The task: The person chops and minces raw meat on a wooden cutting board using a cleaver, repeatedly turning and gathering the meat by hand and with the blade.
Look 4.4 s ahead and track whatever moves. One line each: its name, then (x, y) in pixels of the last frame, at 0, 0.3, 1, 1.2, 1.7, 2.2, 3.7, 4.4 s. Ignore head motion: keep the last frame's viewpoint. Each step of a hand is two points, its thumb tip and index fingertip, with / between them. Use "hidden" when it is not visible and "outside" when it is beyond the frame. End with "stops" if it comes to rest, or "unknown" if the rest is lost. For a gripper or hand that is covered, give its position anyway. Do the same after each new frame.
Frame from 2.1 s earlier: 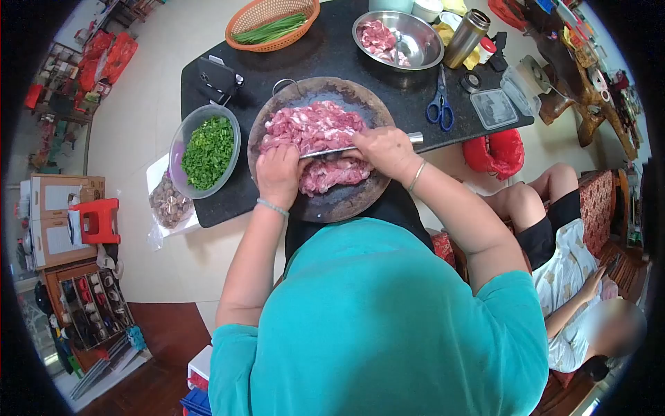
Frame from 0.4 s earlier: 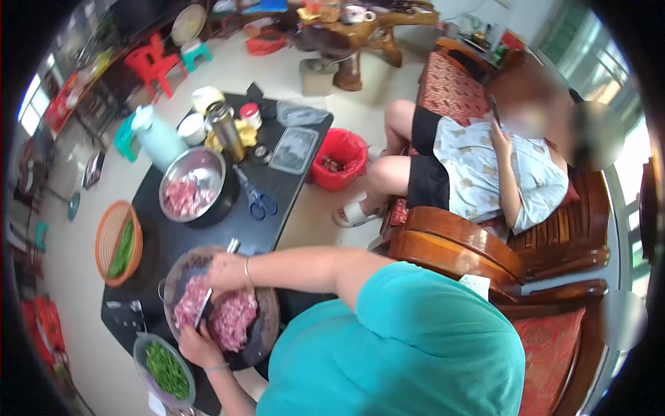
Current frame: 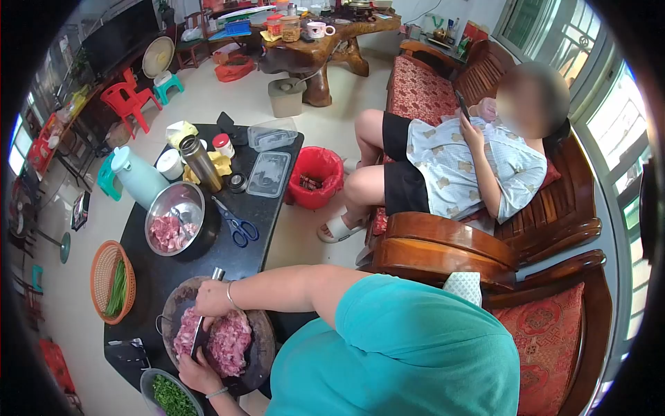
steel cleaver: (201, 324) (201, 325) (202, 326) (202, 327) (202, 331) (204, 336) (213, 341) (202, 336)
left hand: (198, 349)/(191, 359) (198, 349)/(191, 359) (200, 350)/(193, 360) (200, 351)/(193, 360) (199, 355)/(193, 363) (203, 362)/(197, 368) (210, 364)/(206, 371) (200, 359)/(196, 366)

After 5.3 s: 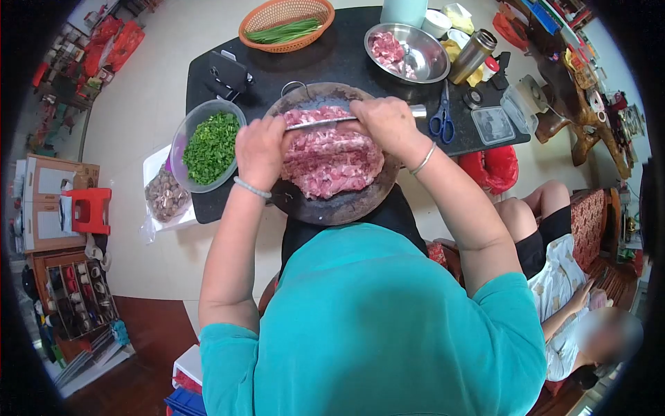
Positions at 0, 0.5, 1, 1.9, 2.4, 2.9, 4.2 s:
steel cleaver: (336, 121) (334, 131) (338, 139) (338, 144) (352, 174) (349, 140) (339, 150)
left hand: (297, 137)/(285, 134) (301, 141)/(288, 138) (307, 147)/(294, 145) (309, 154)/(298, 150) (320, 184)/(311, 179) (313, 153)/(303, 149) (325, 154)/(310, 152)
right hand: (345, 129)/(364, 121) (345, 137)/(360, 126) (350, 144)/(368, 135) (349, 150)/(367, 141) (369, 179)/(384, 170) (359, 151)/(379, 143) (349, 154)/(367, 147)

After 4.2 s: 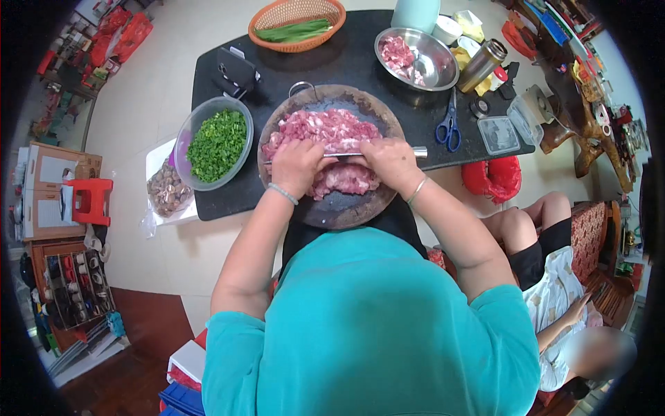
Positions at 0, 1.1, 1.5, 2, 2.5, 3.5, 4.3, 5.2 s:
steel cleaver: (346, 155) (350, 129) (345, 150) (348, 128) (345, 142) (351, 169) (372, 136) (360, 136)
pile of chopped raw meat: (328, 149) (328, 149) (328, 149) (328, 149) (328, 149) (328, 149) (320, 156) (310, 153)
left hand: (331, 158)/(317, 155) (334, 138)/(316, 137) (331, 153)/(312, 153) (332, 140)/(312, 138) (331, 150)/(314, 147) (328, 167)/(324, 156) (282, 181)/(273, 169) (289, 209)/(284, 201)
right hand: (355, 160)/(373, 153) (355, 138)/(373, 130) (352, 155)/(370, 147) (354, 138)/(369, 130) (359, 149)/(367, 141) (375, 181)/(372, 175) (390, 165)/(395, 169) (355, 180)/(368, 175)

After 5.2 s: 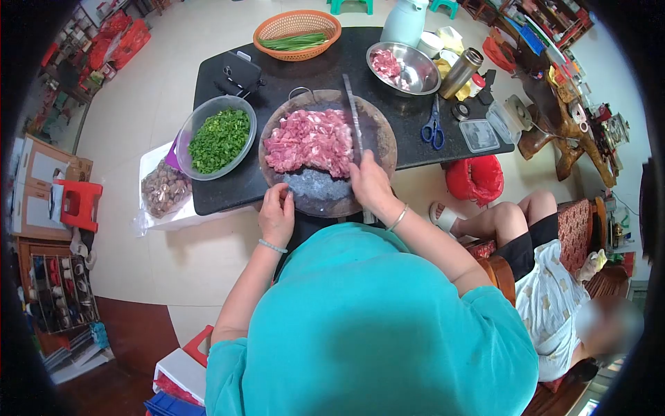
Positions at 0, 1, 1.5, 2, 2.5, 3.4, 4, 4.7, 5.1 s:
steel cleaver: (356, 127) (351, 114) (331, 160) (285, 177) (278, 193) (315, 144) (287, 133) (346, 106) (339, 89)
pile of chopped raw meat: (312, 142) (310, 143) (305, 146) (307, 149) (307, 149) (328, 143) (329, 141) stops
left hand: (290, 195)/(286, 186) (305, 175)/(300, 178) (231, 174)/(235, 167) (230, 193)/(236, 191) (249, 201)/(253, 199) (328, 179)/(317, 178) (287, 158)/(291, 166) (316, 167)/(315, 161) (281, 162)/(276, 157)
right hand: (352, 166)/(364, 163) (365, 147)/(374, 142) (369, 187)/(373, 181) (318, 220)/(298, 184) (292, 237)/(285, 195) (311, 195)/(318, 161) (280, 172)/(290, 146) (367, 145)/(365, 129) (370, 98)/(368, 91)

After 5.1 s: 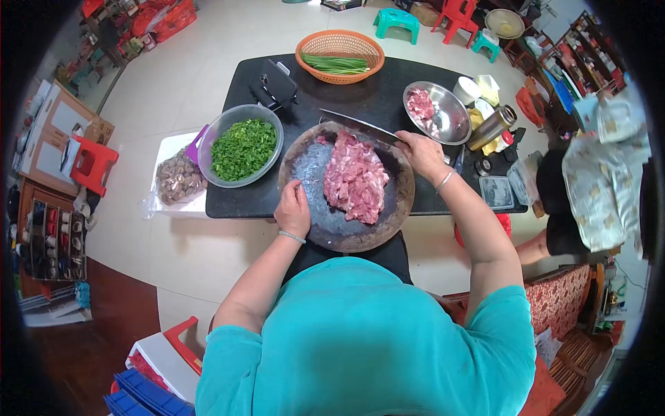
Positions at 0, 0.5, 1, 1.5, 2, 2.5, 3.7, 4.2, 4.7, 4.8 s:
steel cleaver: (371, 128) (353, 139) (369, 163) (381, 141) (371, 166) (386, 233) (357, 193) (376, 184) (387, 199) (380, 168)
right hand: (400, 144)/(399, 136) (386, 136)/(380, 129) (413, 171)/(401, 162) (413, 164)/(410, 155) (410, 182)/(400, 169) (421, 233)/(429, 229) (375, 221)/(378, 224) (386, 201)/(387, 206) (392, 226)/(394, 225) (379, 217)/(385, 203)

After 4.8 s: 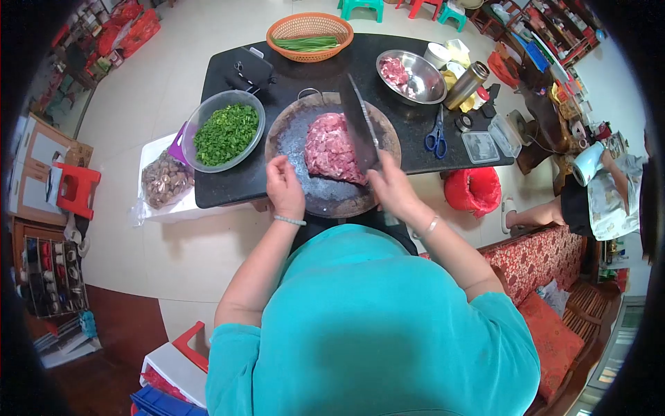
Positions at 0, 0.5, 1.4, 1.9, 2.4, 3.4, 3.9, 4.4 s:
steel cleaver: (364, 125) (360, 144) (347, 136) (340, 143) (353, 129) (342, 118) (342, 139) (359, 129)
left hand: (290, 164)/(287, 160) (367, 189)/(364, 203) (364, 173)/(365, 187) (355, 174)/(364, 196) (369, 163)/(376, 185) (358, 165)/(364, 182) (355, 166)/(364, 188) (369, 162)/(377, 187)
right hand: (370, 171)/(374, 158) (359, 204)/(362, 171) (351, 190)/(350, 178) (348, 193)/(345, 187) (359, 190)/(356, 179) (351, 180)/(349, 172) (351, 187)/(346, 181) (364, 184)/(360, 175)

